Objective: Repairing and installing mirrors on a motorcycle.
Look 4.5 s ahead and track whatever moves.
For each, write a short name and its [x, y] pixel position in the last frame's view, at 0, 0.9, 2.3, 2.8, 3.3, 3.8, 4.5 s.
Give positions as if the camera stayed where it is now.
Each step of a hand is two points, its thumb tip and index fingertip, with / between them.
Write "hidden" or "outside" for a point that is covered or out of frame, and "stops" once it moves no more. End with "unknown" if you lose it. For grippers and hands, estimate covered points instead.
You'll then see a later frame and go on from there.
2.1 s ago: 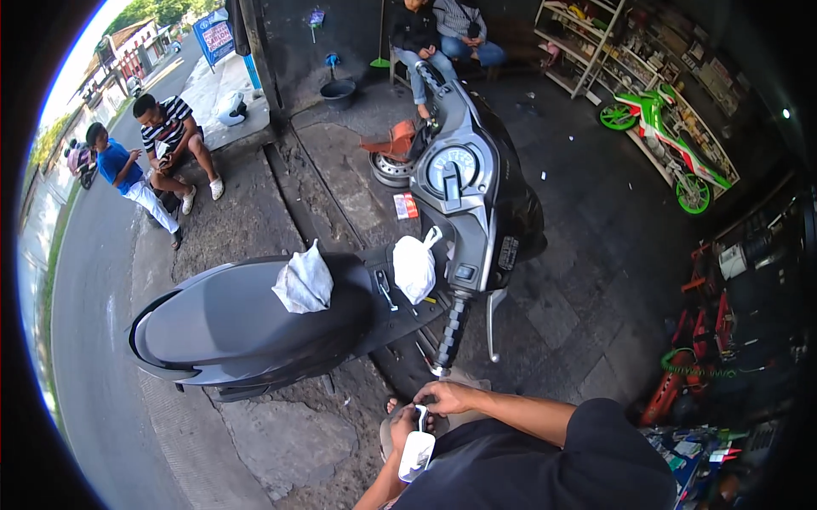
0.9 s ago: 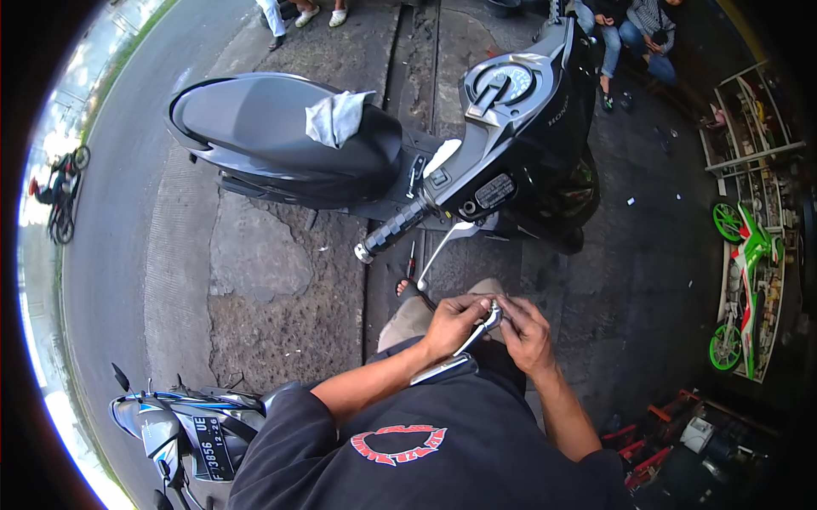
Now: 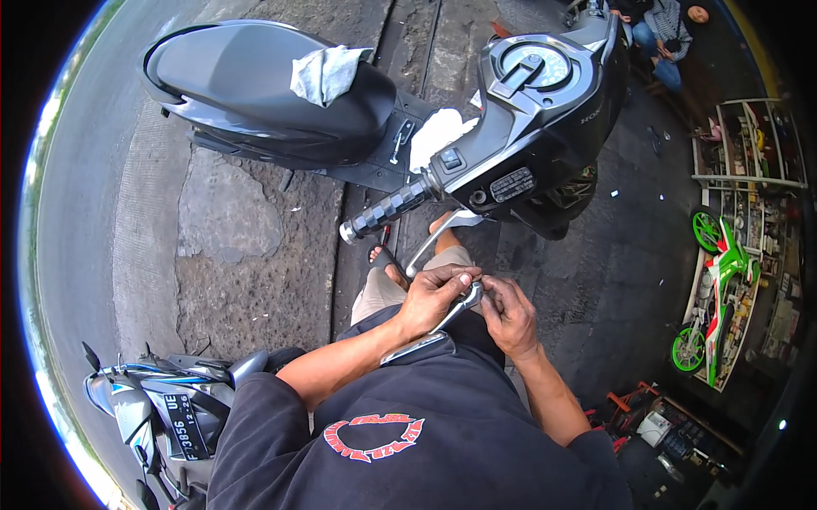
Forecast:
chrome rear-view mirror: [428, 343] [417, 337] [422, 332] [417, 320] [423, 326] stops
left hand: [467, 276]/[476, 273] [475, 297]/[481, 279] [459, 260]/[456, 207] [455, 240]/[466, 204] [458, 249]/[476, 202] stops
right hand: [487, 299]/[488, 280] [490, 303]/[485, 276] [503, 221]/[504, 202] [485, 213]/[487, 194] [490, 208]/[490, 197] [497, 199]/[510, 194] [513, 316]/[502, 299]

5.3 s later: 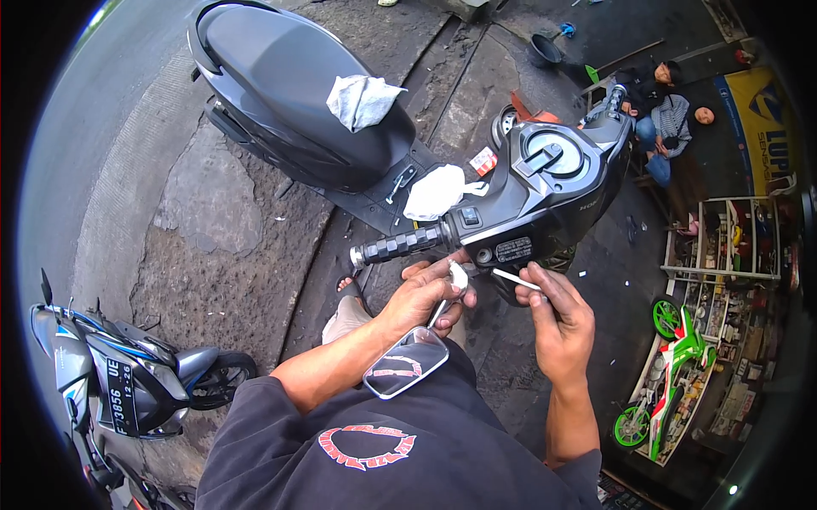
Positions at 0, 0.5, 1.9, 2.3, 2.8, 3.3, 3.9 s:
chrome rear-view mirror: [408, 358] [412, 359] [435, 373] [450, 368] [452, 354] [447, 352] [422, 316]
small metal hex key: [516, 279] [497, 262] [509, 326] [525, 312] [509, 278] [496, 263] [499, 266]
left hand: [457, 290]/[468, 255] [458, 289]/[466, 255] [475, 289]/[496, 313] [482, 276]/[507, 305] [479, 265]/[508, 287] [474, 269]/[504, 286] [429, 348]/[416, 301]
right hand: [537, 294]/[534, 266] [514, 273]/[508, 250] [513, 325]/[515, 304] [527, 311]/[528, 289] [516, 292]/[515, 268] [505, 266]/[503, 253] [508, 273]/[507, 265]

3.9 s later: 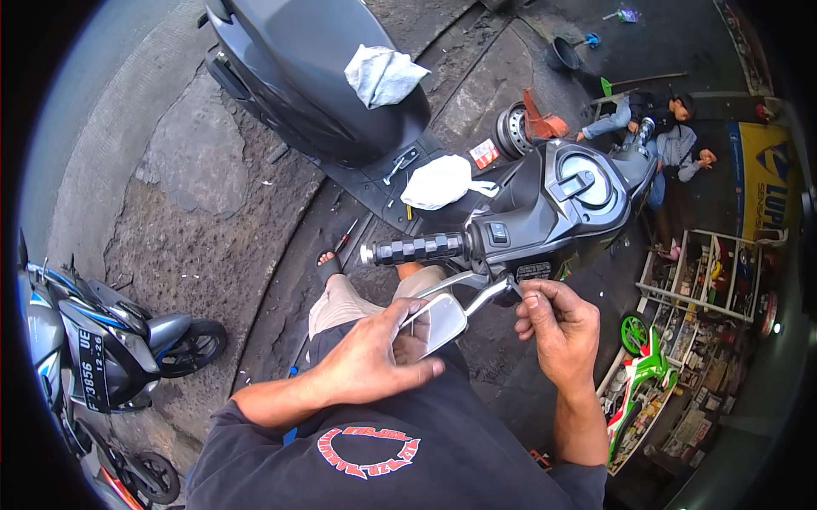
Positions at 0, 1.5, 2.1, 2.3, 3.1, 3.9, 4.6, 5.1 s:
chrome rear-view mirror: [431, 328] [443, 273] [442, 272] [440, 272] [423, 287] [422, 279] [420, 281] [412, 280]
left hand: [438, 364]/[425, 309] [440, 307]/[427, 255] [438, 307]/[427, 254] [433, 307]/[424, 251] [423, 321]/[402, 262] [422, 312]/[403, 257] [420, 310]/[401, 256] [407, 323]/[391, 243]
right hand: [527, 297]/[524, 288] [536, 295]/[539, 276] [512, 304]/[519, 279] [521, 277]/[523, 260] [527, 295]/[540, 308] [510, 309]/[523, 294] [503, 288]/[515, 282] [511, 290]/[519, 280]

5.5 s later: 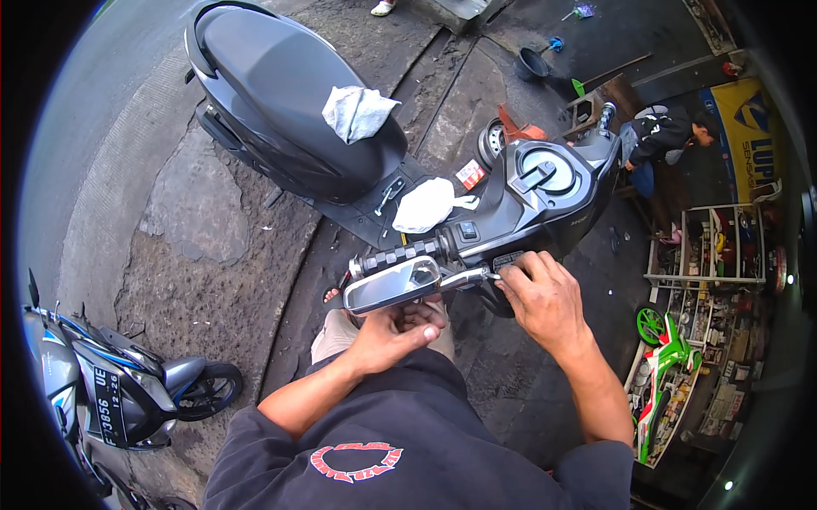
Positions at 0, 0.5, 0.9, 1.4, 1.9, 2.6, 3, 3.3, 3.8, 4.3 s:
chrome rear-view mirror: [396, 286] [395, 282] [404, 281] [390, 284] [387, 298] [375, 281] [385, 269] [390, 272] [390, 276] [464, 328]
small metal hex key: [497, 277] [487, 270] [485, 271] [483, 273] [491, 278] [483, 277] [521, 266] [512, 266] [489, 266] [535, 283]
left hand: [433, 326]/[435, 304] [442, 290]/[444, 275] [444, 284]/[446, 272] [442, 279]/[457, 268] [443, 271]/[458, 263] [440, 271]/[452, 261] [429, 300]/[428, 287] [414, 301]/[414, 293] [417, 294]/[411, 276] [472, 322]/[495, 308]
right hand: [505, 283]/[510, 273] [510, 281]/[503, 259] [509, 276]/[503, 258] [499, 280]/[496, 268] [498, 275]/[504, 258] [491, 278]/[494, 272] [530, 270]/[533, 262] [518, 272]/[518, 261] [501, 284]/[489, 273] [552, 285]/[549, 274]

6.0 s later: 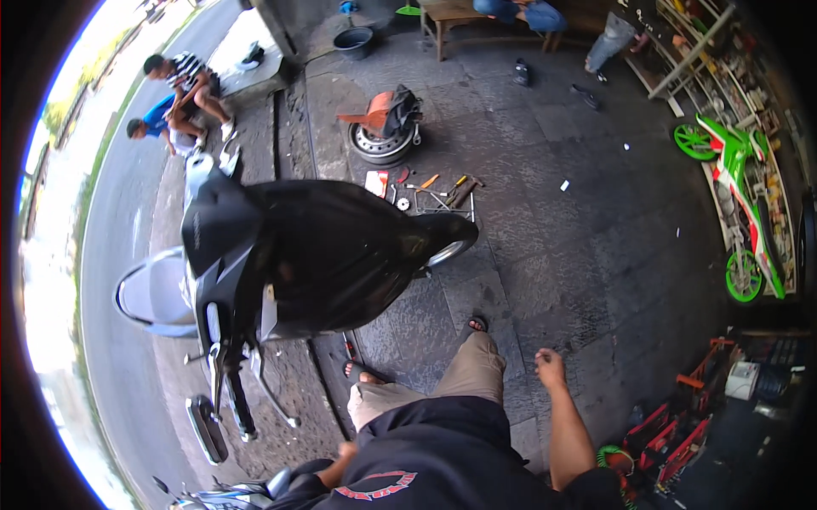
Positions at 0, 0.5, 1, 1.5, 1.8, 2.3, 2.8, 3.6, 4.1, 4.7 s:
small metal hex key: [541, 357] [536, 268] [456, 208] [455, 207] [455, 207] hidden hidden hidden hidden hidden
T-handle socket wrench: [452, 204] [452, 204] [452, 204] [445, 211] [477, 201] [452, 109] [305, 171] [300, 253] [288, 261] [269, 305]
left hand: [340, 432]/[339, 438] [348, 427]/[342, 431] [416, 431]/[412, 437] [430, 437]/[427, 444] [457, 440]/[458, 448] [484, 389]/[487, 395] [303, 387]/[301, 385] [296, 399]/[299, 391] [296, 409]/[297, 399] [227, 421]/[252, 425]
right hand: [532, 353]/[534, 350] [527, 282]/[527, 283] [464, 219]/[466, 218] [470, 219]/[470, 219] [496, 214]/[499, 212] [477, 116]/[480, 115] [359, 126]/[362, 123] [367, 206]/[372, 202] [353, 210]/[357, 207] [332, 283]/[358, 275]

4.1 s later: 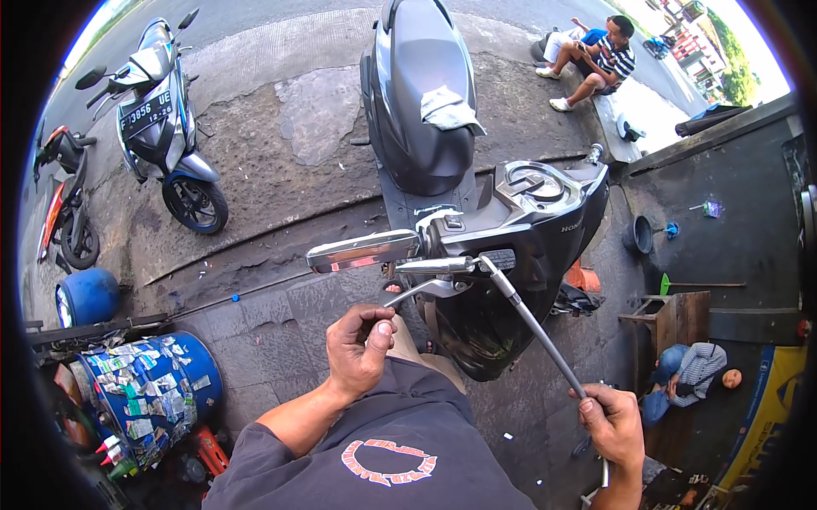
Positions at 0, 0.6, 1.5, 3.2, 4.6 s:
T-handle socket wrench: [543, 337] [525, 345] [520, 355] [472, 361] [471, 349]
left hand: [383, 323]/[388, 315] [331, 204]/[331, 239] [447, 260]/[470, 311] [448, 286]/[450, 303] [441, 284]/[448, 297]
right hand: [580, 402]/[577, 396] [556, 422]/[546, 418] [546, 434]/[532, 425] [474, 483]/[452, 433] [492, 495]/[440, 428]

